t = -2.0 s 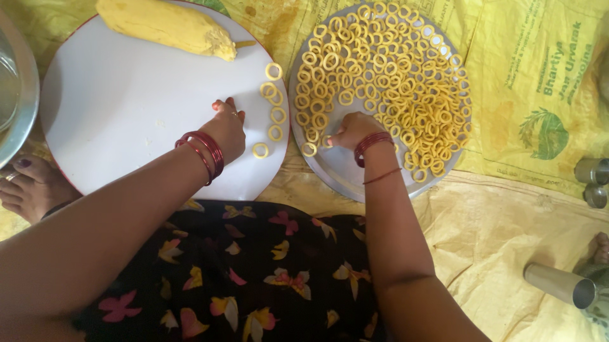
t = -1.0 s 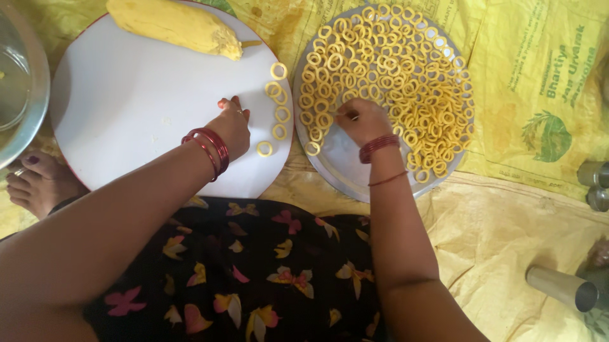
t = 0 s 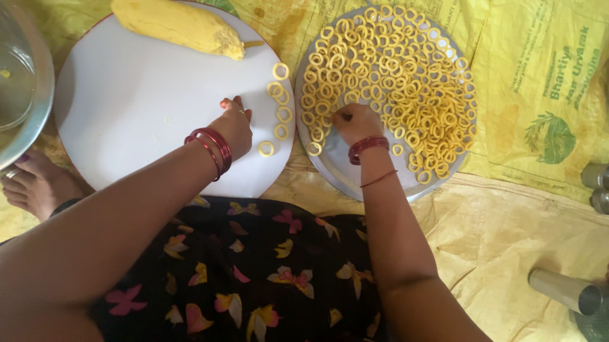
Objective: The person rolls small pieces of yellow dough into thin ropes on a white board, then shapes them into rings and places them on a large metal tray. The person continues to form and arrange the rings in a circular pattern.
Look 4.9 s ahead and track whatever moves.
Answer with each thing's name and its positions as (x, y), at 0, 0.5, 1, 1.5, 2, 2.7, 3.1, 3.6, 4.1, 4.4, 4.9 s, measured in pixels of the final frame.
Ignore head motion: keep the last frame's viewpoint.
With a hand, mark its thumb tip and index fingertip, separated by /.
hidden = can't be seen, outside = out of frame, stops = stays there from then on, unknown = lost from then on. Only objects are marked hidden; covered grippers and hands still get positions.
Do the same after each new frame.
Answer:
left hand: (222, 138)/(237, 124) (223, 139)/(238, 125) (220, 142)/(236, 127) (225, 140)/(240, 125) (223, 141)/(236, 127) (220, 138)/(235, 123) (217, 139)/(232, 125) (213, 131)/(230, 117) (216, 131)/(236, 112) (219, 129)/(238, 107) (218, 129)/(237, 106)
right hand: (333, 117)/(338, 117) (326, 128)/(334, 126) (343, 108)/(345, 107) (337, 130)/(342, 124) (334, 120)/(338, 120) (355, 105)/(357, 105) (314, 135)/(322, 132) (329, 125)/(331, 122) (317, 137)/(318, 136) (328, 130)/(331, 126) (310, 143)/(314, 140)

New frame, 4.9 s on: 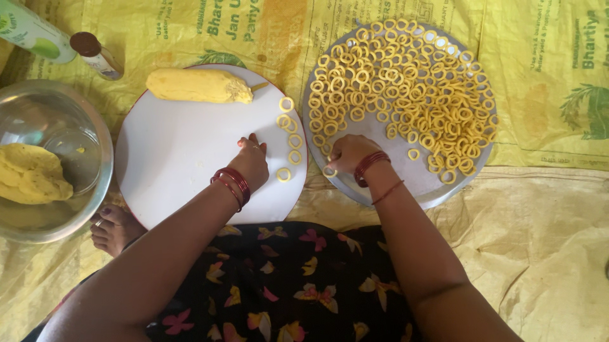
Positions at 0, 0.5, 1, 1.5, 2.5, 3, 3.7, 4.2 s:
yellow dough ring: hidden (324, 150) (324, 150) (324, 150) (324, 150) (324, 150) (349, 115) hidden
right hand: (331, 165)/(335, 161) (355, 121)/(367, 109) (331, 166)/(335, 161) (350, 112)/(352, 108) (329, 140)/(326, 132) (344, 122)/(348, 119) (345, 115)/(350, 110) (320, 142)/(313, 138)

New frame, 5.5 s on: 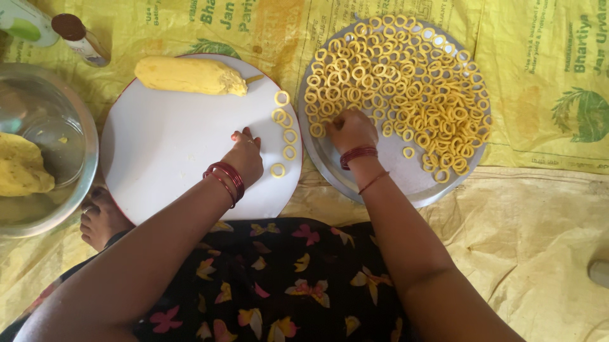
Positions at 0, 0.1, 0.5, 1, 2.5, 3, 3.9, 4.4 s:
right hand: (327, 125)/(337, 125) (326, 124)/(334, 125) (364, 92)/(368, 94) (321, 130)/(325, 125) (370, 94)/(376, 90) (352, 121)/(354, 118) (335, 118)/(344, 117) (354, 104)/(355, 105)

